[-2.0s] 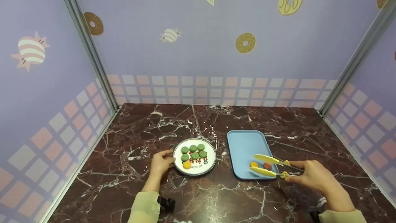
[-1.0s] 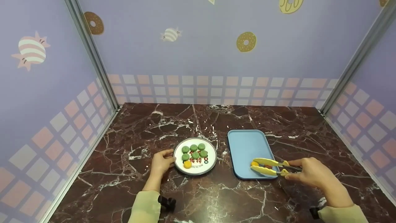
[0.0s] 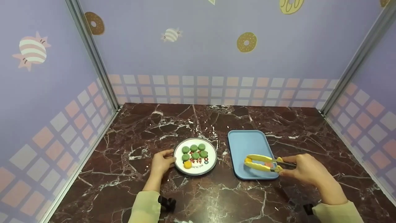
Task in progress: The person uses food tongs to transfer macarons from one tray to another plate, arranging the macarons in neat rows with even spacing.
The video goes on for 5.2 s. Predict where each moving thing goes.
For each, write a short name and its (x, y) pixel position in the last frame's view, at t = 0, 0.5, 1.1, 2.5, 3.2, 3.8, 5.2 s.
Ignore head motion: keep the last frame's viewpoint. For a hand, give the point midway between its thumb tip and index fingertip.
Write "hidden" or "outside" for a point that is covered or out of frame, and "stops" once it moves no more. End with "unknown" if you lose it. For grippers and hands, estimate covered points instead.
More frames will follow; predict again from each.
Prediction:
yellow-tipped food tongs: (277, 164) (263, 159) (239, 158) (222, 161) (223, 160) (239, 158) (297, 170)
yellow macaron: (248, 160) (234, 157) (212, 158) (197, 163) stops
right hand: (277, 164) (263, 158) (239, 157) (222, 159) (223, 159) (238, 157) (297, 170)

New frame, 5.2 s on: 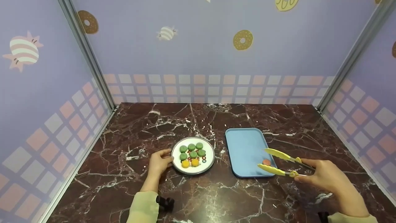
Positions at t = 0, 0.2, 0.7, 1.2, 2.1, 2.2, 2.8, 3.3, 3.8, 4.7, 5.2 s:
yellow-tipped food tongs: (294, 167) (297, 169) (294, 167) (294, 167) (292, 166) (290, 165) (266, 158) (246, 155) (231, 156) stops
pink macaron: (267, 163) (267, 163) (267, 163) (266, 162) (264, 161) (262, 160) (239, 155) (220, 155) (205, 157) (203, 159) (203, 160)
right hand: (294, 167) (297, 168) (294, 168) (294, 166) (291, 166) (290, 165) (266, 157) (247, 154) (230, 154) stops

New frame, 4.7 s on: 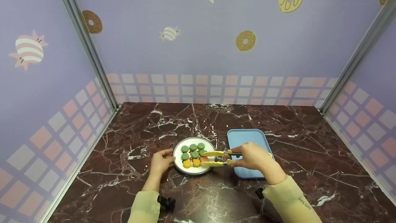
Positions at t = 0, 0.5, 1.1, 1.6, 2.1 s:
yellow-tipped food tongs: (229, 157) (229, 158) (243, 155) (273, 146) (298, 144)
right hand: (228, 156) (229, 156) (243, 154) (272, 145) (296, 146)

